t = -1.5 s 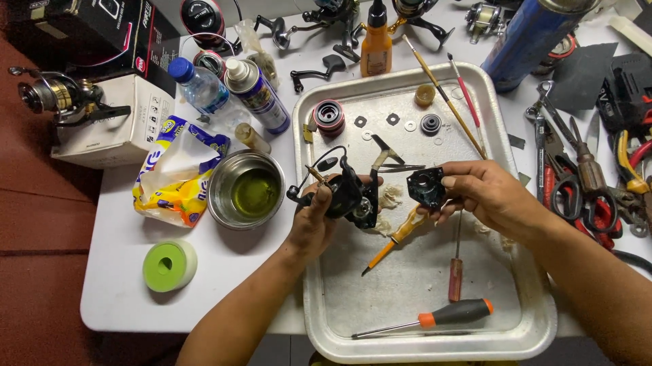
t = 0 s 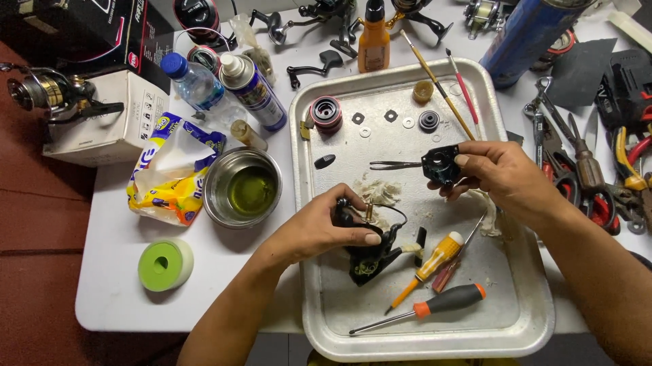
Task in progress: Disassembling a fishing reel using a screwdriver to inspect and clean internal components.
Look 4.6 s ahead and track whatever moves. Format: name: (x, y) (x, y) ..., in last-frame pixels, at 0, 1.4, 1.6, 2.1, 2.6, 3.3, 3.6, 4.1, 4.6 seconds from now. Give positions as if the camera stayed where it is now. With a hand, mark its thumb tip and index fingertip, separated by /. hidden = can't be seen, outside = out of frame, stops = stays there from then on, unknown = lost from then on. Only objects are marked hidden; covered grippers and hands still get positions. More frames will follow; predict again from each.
black reel side cover: (442, 166) (411, 204) (406, 214) (395, 228) (345, 187) (353, 200) (367, 217) (369, 209) (385, 227)
small piece of white tissue: (487, 213) (487, 213) (487, 213) (487, 213) (487, 213) (473, 217) (433, 192) (358, 179) (369, 179)
left hand: (376, 238)/(361, 214) (375, 253)/(366, 212) (375, 240)/(374, 183) (383, 252)/(388, 204) (349, 215)/(329, 172) (352, 225)/(336, 182) (365, 245)/(358, 197) (368, 235)/(358, 186) (380, 255)/(384, 198)
right hand: (455, 157)/(437, 166) (429, 197)/(401, 198) (425, 211)/(395, 207) (413, 213)/(394, 206) (453, 184)/(444, 160) (490, 199)/(487, 200) (469, 183)/(457, 153) (417, 191)/(408, 169) (399, 188)/(397, 175)

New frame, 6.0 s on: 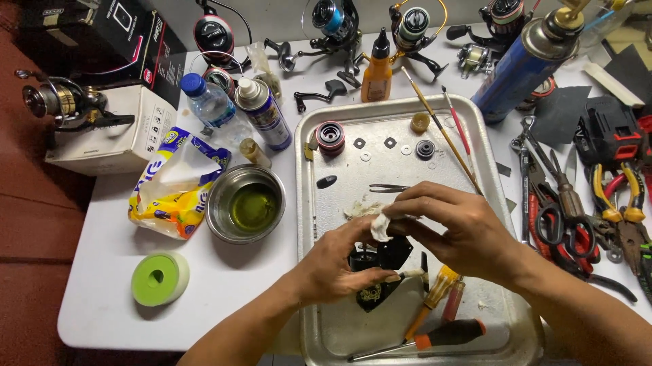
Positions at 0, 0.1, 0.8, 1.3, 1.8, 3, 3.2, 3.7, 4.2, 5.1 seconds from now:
black reel side cover: (393, 250) (393, 247) (404, 155) (418, 135) (422, 146) (414, 136) (422, 148) (420, 163) (419, 161) (407, 150)
small piece of white tissue: (380, 224) (381, 220) (420, 155) (447, 117) (437, 136) (430, 153) (437, 148) (438, 142) (428, 135) (444, 132)
left hand: (392, 277)/(390, 219) (389, 273)/(379, 217) (403, 184)/(404, 129) (408, 160)/(413, 102) (415, 170)/(420, 125) (407, 156)/(412, 120) (412, 163)/(422, 128) (414, 172)/(424, 133) (417, 170)/(424, 132) (388, 145)/(415, 129)
right hand: (397, 227)/(387, 212) (404, 221)/(398, 207) (421, 168)/(421, 130) (450, 124)/(456, 105) (437, 132)/(445, 124) (437, 151)/(438, 147) (442, 144)/(441, 141) (437, 143)/(438, 137) (433, 140)/(434, 129) (455, 154)/(454, 132)

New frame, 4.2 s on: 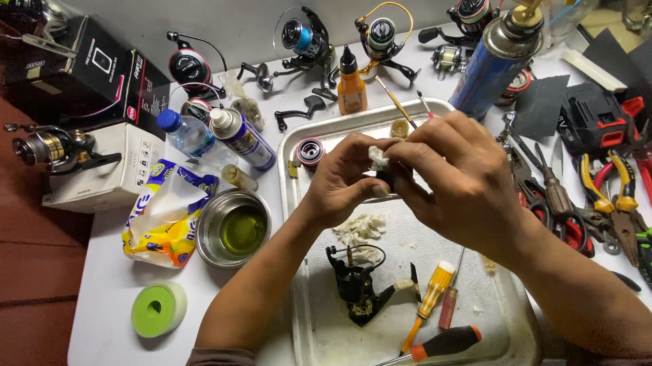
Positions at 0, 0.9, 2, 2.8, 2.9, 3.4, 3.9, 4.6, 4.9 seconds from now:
black reel side cover: (385, 177) (374, 166) (388, 176) (387, 176) (390, 177) (385, 168) (383, 175) (388, 175) (390, 173)
small piece of white tissue: (378, 158) (394, 153) hidden (383, 178) (385, 169) (425, 123) (374, 153) (379, 165) (383, 161)
left hand: (384, 187)/(388, 147) (351, 165)/(381, 144) (372, 179)/(396, 151) (377, 184)/(394, 149) (382, 188)/(392, 154) (360, 172)/(393, 148) (366, 175)/(389, 144) (371, 181)/(389, 148) (379, 186)/(392, 148)
right hand: (389, 159)/(389, 148) (414, 171)/(407, 150) (391, 175)/(389, 171) (382, 177)/(387, 162) (388, 166)/(391, 156) (419, 147)/(440, 111) (379, 170)/(384, 154) (384, 171)/(384, 159) (387, 159)/(395, 147)

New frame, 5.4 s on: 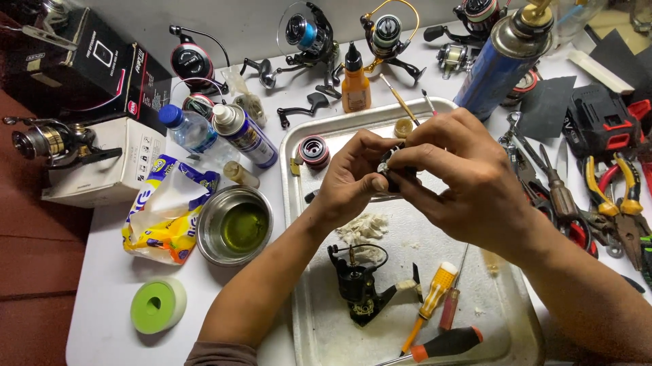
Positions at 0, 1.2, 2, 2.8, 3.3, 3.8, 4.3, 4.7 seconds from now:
black reel side cover: (397, 170) (400, 169) (401, 165) (399, 161) (384, 164) (391, 170) (403, 178) (401, 166)
small piece of white tissue: (385, 166) hidden (400, 186) (396, 166) (393, 152) (390, 151) (399, 174) (407, 156)
left hand: (383, 182)/(393, 147) (386, 173)/(407, 159) (382, 168)/(407, 148) (386, 174)/(398, 143) (363, 170)/(389, 141) (376, 181)/(387, 150) (386, 173)/(400, 162) (393, 190)/(394, 153)
right hand: (385, 176)/(393, 163) (396, 183)/(397, 170) (409, 192)/(407, 184) (393, 180)/(401, 168) (401, 161)/(406, 154) (395, 159)/(402, 154) (409, 177)/(403, 176) (401, 176)/(406, 165)

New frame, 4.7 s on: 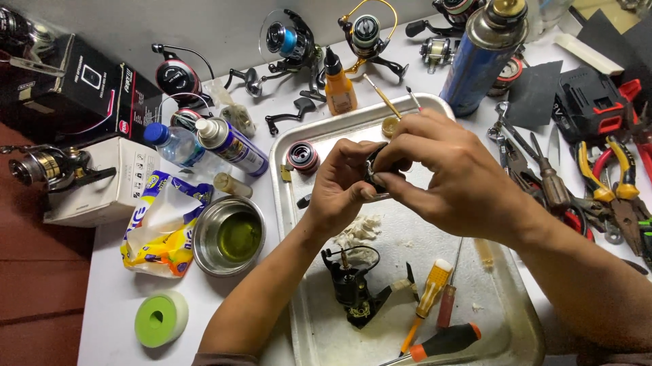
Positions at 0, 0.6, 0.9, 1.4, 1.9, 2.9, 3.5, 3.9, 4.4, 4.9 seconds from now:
black reel side cover: (378, 168) (375, 165) (373, 169) (373, 160) (374, 158) (375, 165) (368, 152) (359, 143) (367, 150) (371, 157)
small piece of white tissue: (380, 159) (389, 133) (371, 145) (375, 133) (370, 160) (371, 176) (383, 149) (362, 173) (368, 161) (373, 154)
left hand: (371, 192)/(371, 155) (356, 177)/(371, 149) (372, 191)/(368, 154) (370, 185)/(364, 144) (360, 174)/(372, 146) (360, 169)/(376, 158) (345, 156)/(360, 143) (339, 155)/(347, 136) (349, 161)/(354, 145) (350, 161)/(360, 146)
right hand: (377, 178)/(381, 167) (392, 142)/(405, 134) (375, 151)/(385, 145) (382, 140)/(389, 133) (379, 170)/(380, 160) (373, 194)/(365, 181) (397, 161)/(394, 147) (365, 188)/(364, 177) (373, 173)/(380, 165) (383, 164)/(387, 154)

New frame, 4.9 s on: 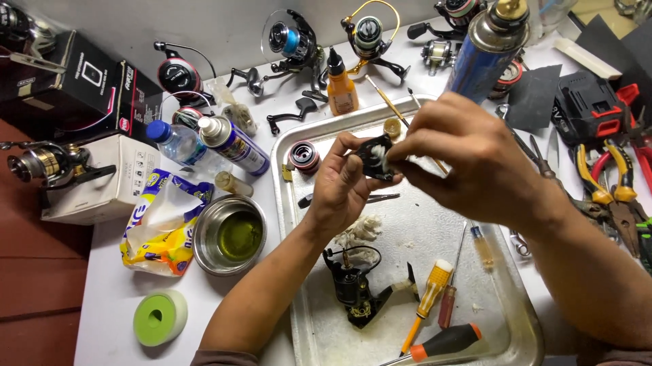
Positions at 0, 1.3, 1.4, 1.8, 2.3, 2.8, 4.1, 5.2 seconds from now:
black reel side cover: (376, 158) (384, 189) (382, 185) (383, 181) (381, 172) (380, 168) (390, 170) (394, 168)
small piece of white tissue: (379, 155) (368, 161) (365, 159) (375, 157) (377, 151) (375, 140) (388, 158) (412, 118)
left hand: (356, 162)/(364, 147) (365, 170)/(384, 169) (364, 170)/(383, 165) (364, 168)/(380, 165) (359, 158)/(384, 156) (358, 156)/(376, 156) (382, 175)/(388, 149) (376, 170)/(395, 154)
right hand: (389, 165)/(394, 154) (380, 172)/(385, 160) (375, 167)/(381, 160) (379, 169)/(386, 162) (383, 161)/(387, 144) (382, 151)/(393, 145) (392, 169)/(393, 147) (423, 123)/(426, 115)

